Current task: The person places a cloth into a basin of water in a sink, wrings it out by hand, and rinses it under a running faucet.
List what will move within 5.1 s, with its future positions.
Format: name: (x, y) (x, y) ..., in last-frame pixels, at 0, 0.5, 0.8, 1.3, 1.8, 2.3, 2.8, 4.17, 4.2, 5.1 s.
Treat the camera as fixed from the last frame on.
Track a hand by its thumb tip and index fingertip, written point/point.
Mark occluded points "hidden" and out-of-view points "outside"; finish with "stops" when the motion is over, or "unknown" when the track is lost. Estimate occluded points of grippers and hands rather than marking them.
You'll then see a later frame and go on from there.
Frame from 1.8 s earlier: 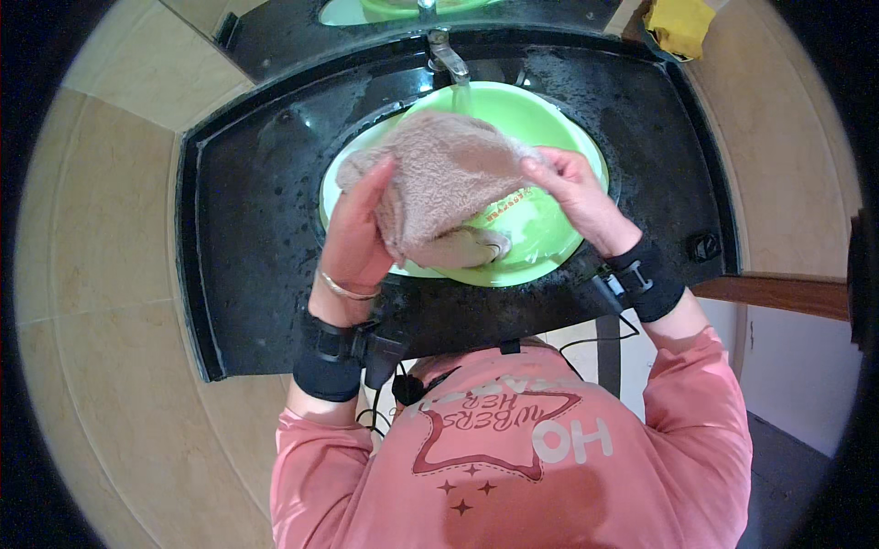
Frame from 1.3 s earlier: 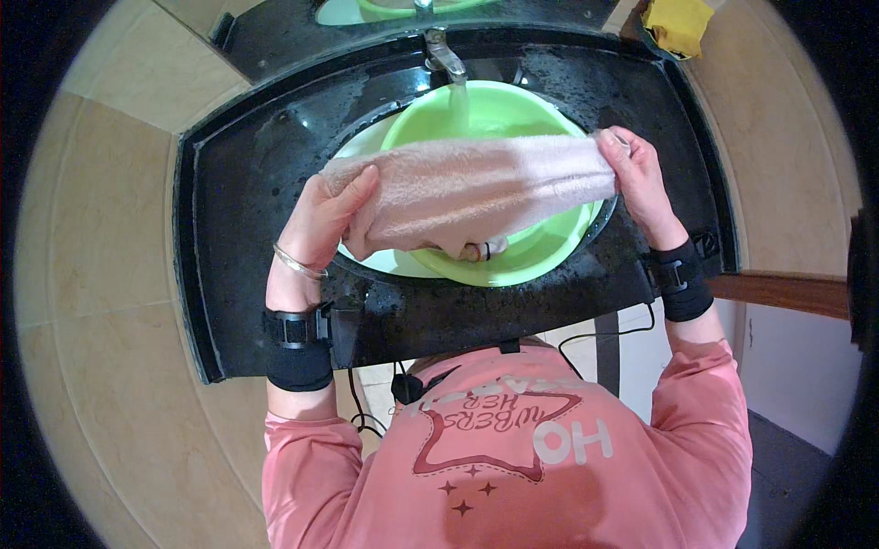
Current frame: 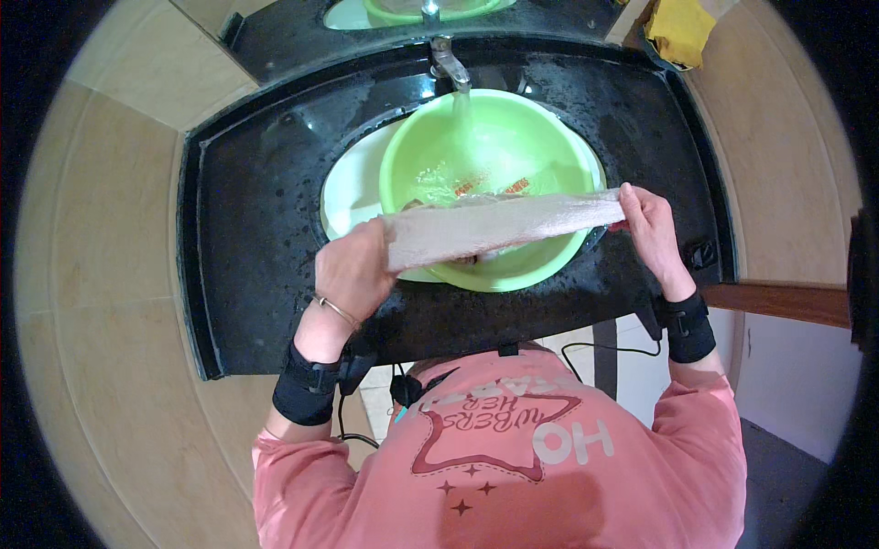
pale pink towel: (492, 226) (493, 163) (476, 186) (441, 199) (426, 190) (424, 192) (441, 174) (449, 179) (449, 177) (409, 175)
left hand: (395, 265)/(385, 234) (333, 147)/(345, 140) (415, 190)/(414, 179) (429, 206)/(398, 182) (403, 176)/(435, 166) (418, 168)/(441, 165) (424, 182)/(392, 163) (426, 167)/(433, 174) (426, 170)/(432, 175) (386, 166)/(420, 154)
right hand: (626, 185)/(609, 208) (743, 94)/(704, 91) (555, 136)/(548, 141) (457, 186)/(443, 162) (416, 173)/(417, 173) (403, 177)/(414, 178) (475, 156)/(488, 140) (448, 147)/(460, 149) (455, 147)/(468, 148) (392, 180)/(394, 181)

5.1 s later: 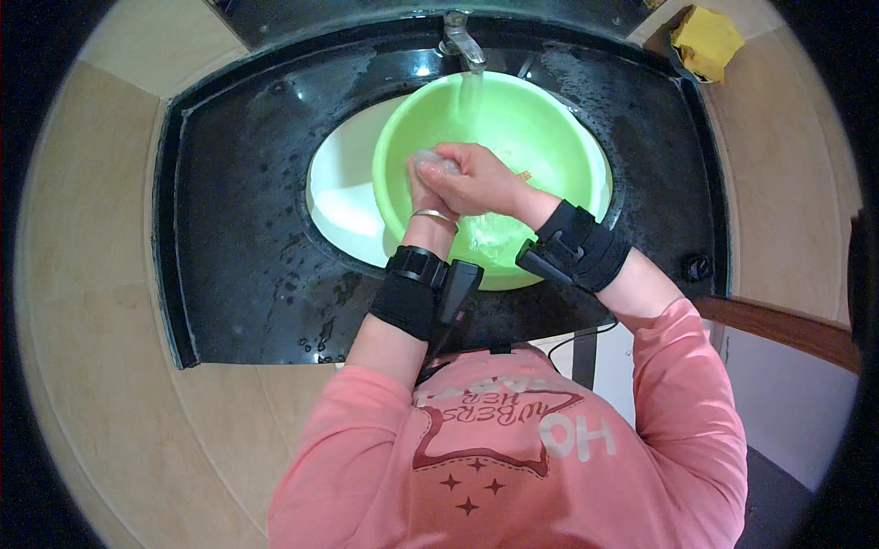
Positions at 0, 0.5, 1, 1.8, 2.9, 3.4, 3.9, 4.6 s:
pale pink towel: (439, 167) (483, 198) (474, 172) (450, 165) (493, 150) (480, 168) (491, 191) (476, 177)
chrome faucet lever: (455, 23) (455, 23) (455, 23) (455, 23) (455, 23) (455, 23) (476, 21) (474, 20)
left hand: (408, 151)/(450, 141) (452, 151)/(465, 157) (476, 194)/(446, 168) (434, 149)/(464, 142) (524, 179)/(492, 137) (444, 125)/(459, 130) (448, 171)/(444, 177) (439, 143)/(445, 137)
right hand: (425, 175)/(425, 176) (454, 149)/(459, 156) (498, 168)/(501, 142) (434, 174)/(438, 169) (517, 143)/(499, 110) (528, 167)/(522, 171) (486, 33)/outside (513, 168)/(522, 164)

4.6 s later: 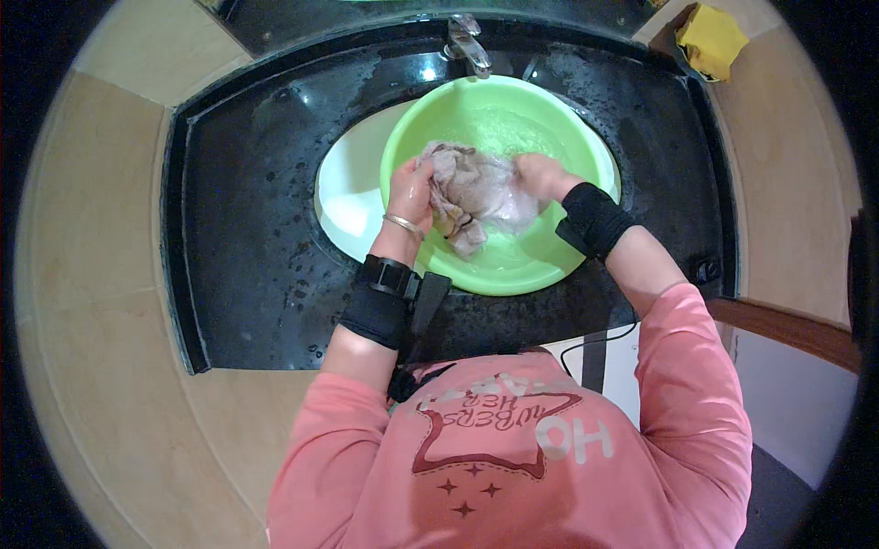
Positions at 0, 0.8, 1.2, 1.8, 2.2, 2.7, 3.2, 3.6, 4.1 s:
pale pink towel: (474, 192) (478, 173) (472, 166) (487, 174) (490, 187) (465, 163) (482, 189) (484, 181) (476, 183)
left hand: (435, 162)/(442, 153) (453, 157)/(486, 153) (447, 148)/(474, 153) (461, 175)/(440, 155) (475, 176)/(446, 170) (445, 151)/(481, 148) (457, 153)/(463, 160) (474, 198)/(446, 173) (439, 158)/(478, 164)
right hand: (511, 181)/(521, 176) (472, 160)/(467, 152) (461, 165)/(466, 163) (515, 157)/(525, 129) (499, 169)/(504, 142) (455, 174)/(459, 171) (475, 149)/(483, 155) (515, 176)/(517, 145) (467, 177)/(465, 164)

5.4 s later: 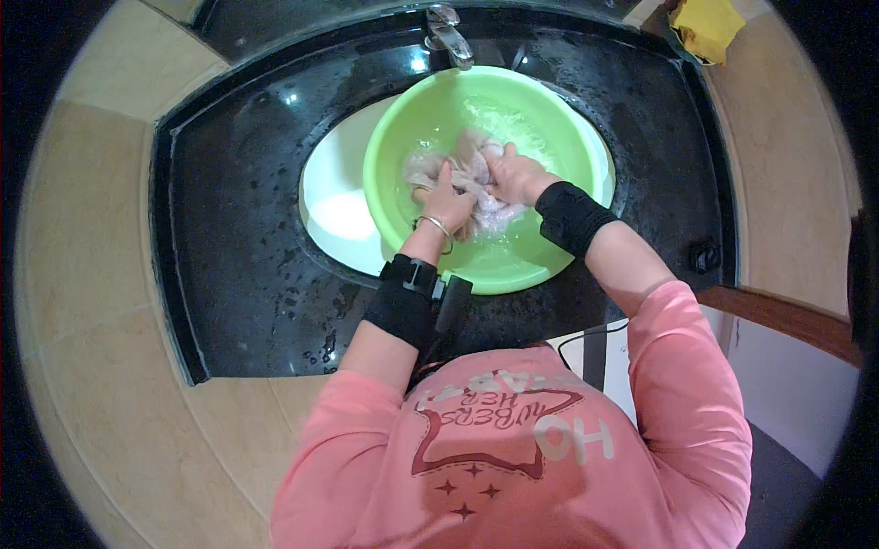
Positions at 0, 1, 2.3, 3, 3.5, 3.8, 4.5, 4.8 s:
pale pink towel: (474, 181) (440, 171) (434, 167) (482, 188) (492, 186) (493, 198) (490, 203) (501, 207)
left hand: (476, 196)/(445, 165) (417, 151)/(444, 152) (418, 147)/(448, 147) (461, 166)/(466, 180) (454, 199)/(463, 168) (458, 207)/(461, 174) (434, 223)/(416, 200) (445, 226)/(443, 210)
right hand: (494, 189)/(483, 156) (417, 158)/(425, 158) (411, 174)/(414, 171) (491, 148)/(497, 147) (514, 181)/(491, 154) (533, 196)/(530, 173) (555, 185)/(556, 168) (553, 190)/(560, 183)

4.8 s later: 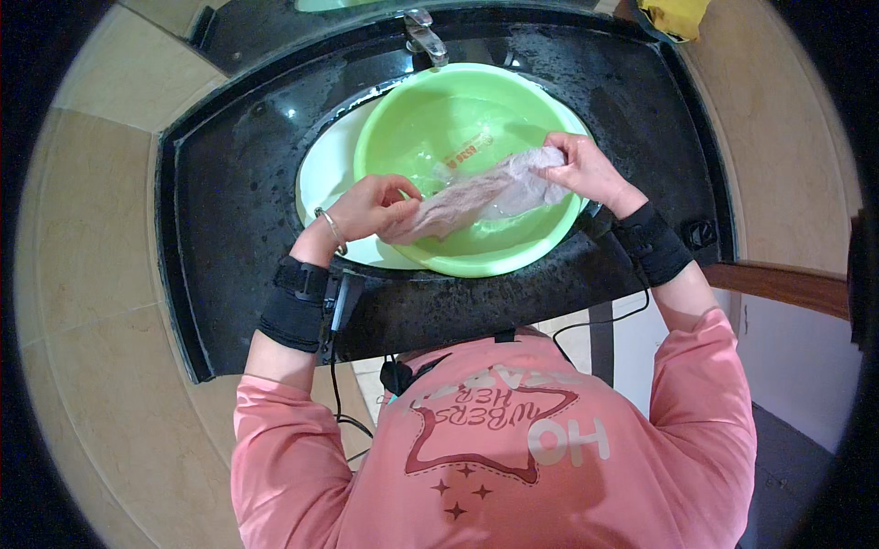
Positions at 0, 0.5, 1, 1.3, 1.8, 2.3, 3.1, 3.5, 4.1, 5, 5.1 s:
pale pink towel: (478, 195) (474, 177) (470, 82) (472, 142) (460, 164) (481, 128) (478, 112) (454, 150) (467, 137) (477, 168) (476, 169)
left hand: (419, 216)/(420, 201) (379, 162)/(382, 163) (193, 53)/(224, 44) (385, 140)/(388, 137) (442, 227)/(438, 216) (391, 81)/(394, 83) (473, 84)/(465, 56) (426, 197)/(385, 132) (472, 130)/(464, 114) (465, 133)/(462, 123) (463, 136)/(460, 125)
right hand: (533, 174)/(540, 167) (576, 180)/(574, 161) (681, 56)/(656, 36) (550, 124)/(546, 123) (512, 222)/(511, 218) (580, 101)/(576, 103) (467, 193)/(456, 149) (468, 145)/(459, 86) (488, 147)/(481, 114) (487, 200)/(473, 196) (485, 202)/(470, 199)

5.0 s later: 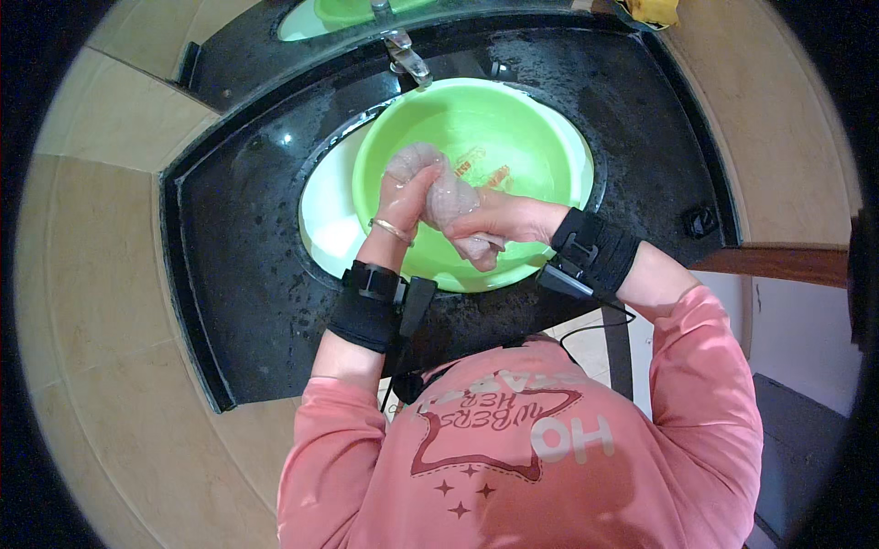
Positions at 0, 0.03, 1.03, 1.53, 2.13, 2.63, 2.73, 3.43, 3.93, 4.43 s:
pale pink towel: (445, 199) (445, 200) (454, 196) (449, 203) (442, 193) (441, 193) (449, 187) (457, 212) (450, 230) (455, 215)
left hand: (433, 167)/(432, 155) (433, 169)/(431, 157) (438, 160)/(446, 154) (440, 183)/(418, 170) (436, 167)/(425, 155) (436, 164)/(416, 157) (420, 156)/(435, 156) (451, 177)/(441, 181) (402, 160)/(433, 156) (449, 161)/(449, 176)
right hand: (451, 232)/(442, 227) (450, 233)/(440, 230) (459, 219)/(449, 224) (449, 239)/(461, 234) (447, 240)/(451, 239) (441, 225)/(452, 213) (437, 216)/(451, 207) (448, 239)/(473, 250) (435, 226)/(440, 253) (447, 243)/(462, 247)

